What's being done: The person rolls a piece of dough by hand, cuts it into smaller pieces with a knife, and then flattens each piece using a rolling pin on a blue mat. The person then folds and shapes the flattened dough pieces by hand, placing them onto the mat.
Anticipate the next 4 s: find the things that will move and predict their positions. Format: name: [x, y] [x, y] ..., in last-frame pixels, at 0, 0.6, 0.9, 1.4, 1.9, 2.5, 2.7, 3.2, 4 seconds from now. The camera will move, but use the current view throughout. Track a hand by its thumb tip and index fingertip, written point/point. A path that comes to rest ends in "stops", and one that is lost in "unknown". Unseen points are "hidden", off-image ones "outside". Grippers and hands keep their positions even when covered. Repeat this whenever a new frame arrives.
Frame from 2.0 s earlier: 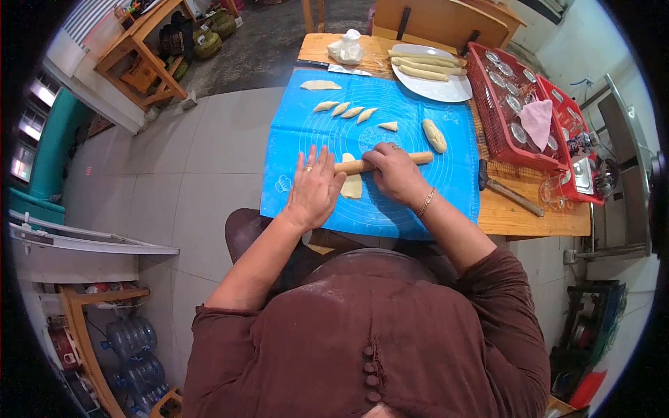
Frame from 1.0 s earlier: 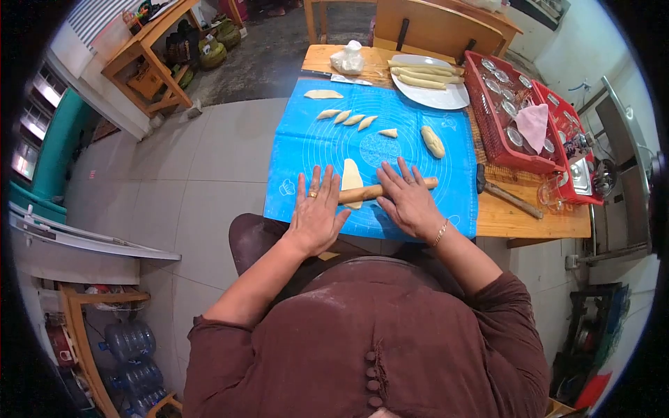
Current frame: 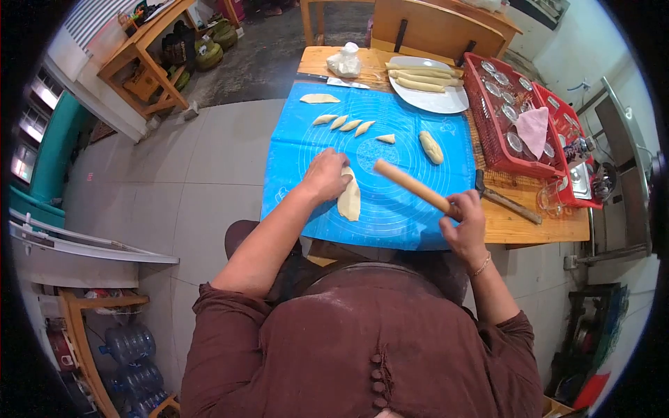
wooden rolling pin: [422, 191] [414, 175] [413, 174] [403, 197] stops
flattened dough piece: [349, 196] [349, 196] [349, 195] [338, 170] [296, 141] [264, 122] [279, 116] [275, 108] [319, 79]
pale dough piece: [324, 119] [324, 119] [324, 119] [324, 119] [324, 119] [324, 119] [321, 120] [327, 148] [337, 194]
left hand: [348, 179]/[344, 164] [347, 174]/[342, 168] [349, 166]/[349, 162] [336, 131]/[337, 126] [302, 128]/[295, 108] [265, 108]/[261, 100] [275, 98]/[273, 92] [273, 88]/[268, 81] [317, 54]/[308, 49]
right hand: [445, 217]/[450, 202] [433, 198]/[433, 182] [432, 197]/[433, 181] [421, 210]/[421, 196] [383, 133]/[386, 126] [321, 104]/[324, 102] [322, 121]/[324, 114] [315, 118]/[319, 112] [338, 97]/[327, 88]

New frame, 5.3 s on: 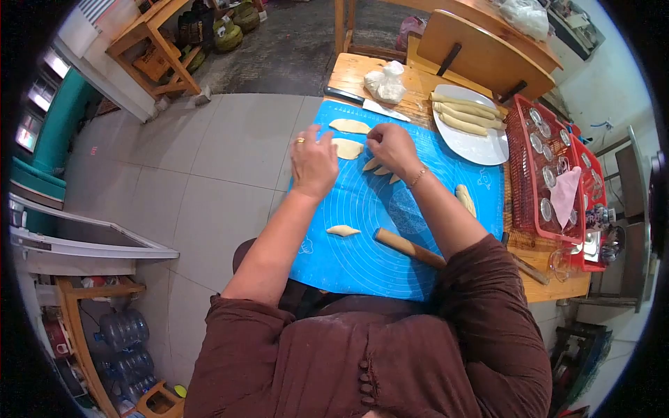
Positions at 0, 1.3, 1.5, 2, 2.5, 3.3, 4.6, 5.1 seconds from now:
wooden rolling pin: [420, 254] [403, 238] [396, 252] [392, 248] [392, 235] [390, 220] [390, 215] [389, 202]
left hand: [330, 146]/[323, 133] [346, 231]/[332, 225] [340, 228]/[332, 209] [370, 235]/[355, 203] [370, 220]/[348, 189] [366, 195]/[337, 169] [351, 174]/[340, 160] [349, 168]/[348, 159]
right hand: [369, 143]/[371, 141] [414, 263]/[419, 250] [395, 265]/[395, 256] [392, 259]/[391, 243] [412, 219]/[412, 203] [413, 197]/[413, 182] [397, 194]/[409, 194] [398, 214]/[398, 204]

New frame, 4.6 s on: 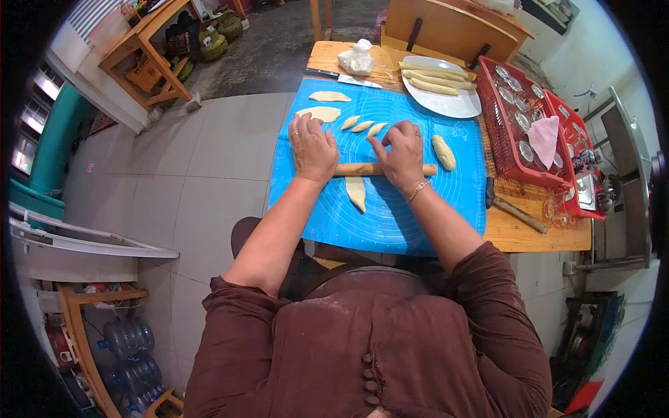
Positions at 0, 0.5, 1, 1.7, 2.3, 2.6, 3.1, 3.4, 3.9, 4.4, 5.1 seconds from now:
wooden rolling pin: [371, 169] [369, 158] [371, 186] [374, 196] [374, 211] [374, 220] [373, 235] [392, 210] [369, 202] [364, 205] [358, 221]
left hand: [329, 131]/[318, 119] [327, 125]/[325, 118] [351, 144]/[341, 131] [356, 181]/[335, 145] [358, 229]/[338, 183] [354, 248]/[337, 203] [335, 256]/[339, 231] [309, 195]/[314, 183] [363, 158]/[341, 127] [359, 170]/[338, 139] [350, 188]/[339, 152]
right hand: [373, 143]/[385, 143] [377, 163]/[376, 156] [375, 193]/[370, 178] [382, 182]/[396, 151] [380, 219]/[396, 180] [379, 238]/[397, 195] [402, 244]/[391, 228] [428, 226]/[420, 213] [389, 216]/[382, 197] [371, 185]/[391, 158] [358, 223]/[377, 185]

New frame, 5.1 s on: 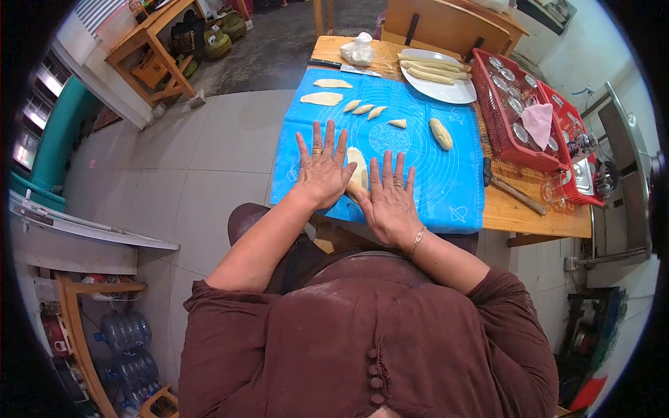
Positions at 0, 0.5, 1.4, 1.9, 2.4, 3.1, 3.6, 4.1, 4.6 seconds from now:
wooden rolling pin: [360, 194] [359, 202] [368, 188] [352, 173] [349, 157] [360, 181] [371, 196] [375, 207] [381, 202]
left hand: [352, 163]/[342, 129] [335, 194]/[332, 163] [346, 201]/[341, 188] [322, 164]/[302, 140] [297, 138]/[284, 126] [337, 180]/[316, 149] [343, 216]/[332, 178] [326, 231]/[341, 198] [330, 190]/[351, 181]
right hand: [359, 195]/[377, 158] [379, 221]/[372, 187] [396, 187]/[392, 169] [368, 150]/[378, 119] [351, 125]/[355, 97] [374, 173]/[389, 137] [391, 216]/[403, 174] [415, 221]/[407, 202] [405, 224]/[403, 205]

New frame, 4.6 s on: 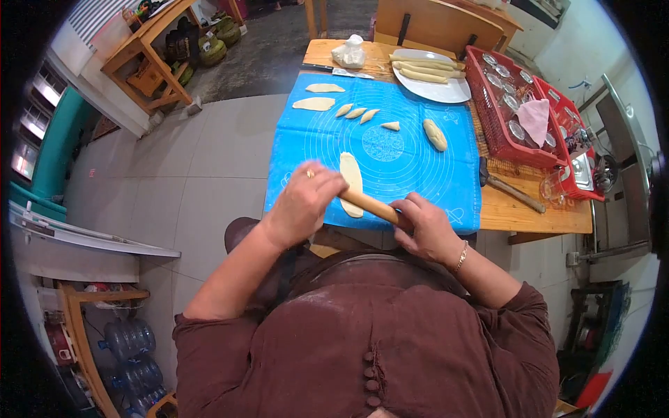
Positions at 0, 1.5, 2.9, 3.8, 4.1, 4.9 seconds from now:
wooden rolling pin: [374, 207] [367, 189] [392, 172] [371, 169] [378, 160] [412, 138]
left hand: [323, 197]/[343, 188] [359, 147]/[354, 115] [343, 185]/[324, 156] [355, 159]/[337, 137] [366, 138]/[346, 123] [347, 153]/[339, 136]
right hand: [399, 228]/[396, 209] [380, 192]/[382, 175] [413, 195]/[416, 188] [391, 174]/[389, 161] [392, 158]/[395, 149] [427, 162]/[425, 165]

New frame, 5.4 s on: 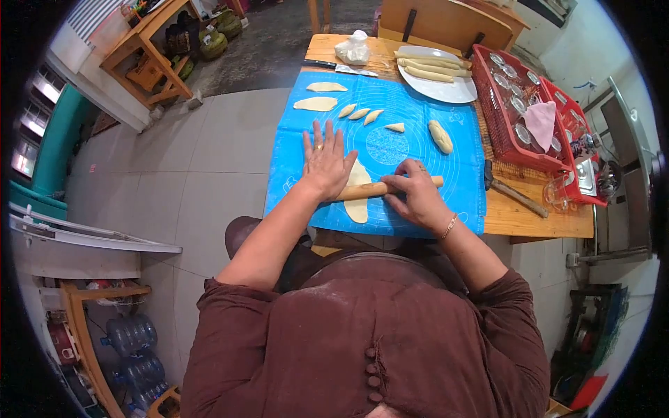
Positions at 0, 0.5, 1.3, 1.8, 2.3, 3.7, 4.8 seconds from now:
wooden rolling pin: [376, 189] [376, 203] [387, 215] [435, 178] [440, 180] [423, 197] [423, 197]
small tapered dough piece: [373, 116] [373, 116] [373, 116] [373, 116] [373, 116] [371, 116] [409, 109]
left hand: [353, 150]/[336, 124] [355, 183]/[335, 147] [325, 175]/[332, 159] [351, 167]/[346, 152] [349, 164]/[342, 152] [336, 143]/[316, 128] unknown
right hand: [392, 194]/[387, 179] [384, 183]/[398, 153] [413, 217]/[407, 205] [454, 201]/[456, 187] [460, 195]/[457, 178] [375, 126]/[368, 102] [351, 119]/[349, 95]

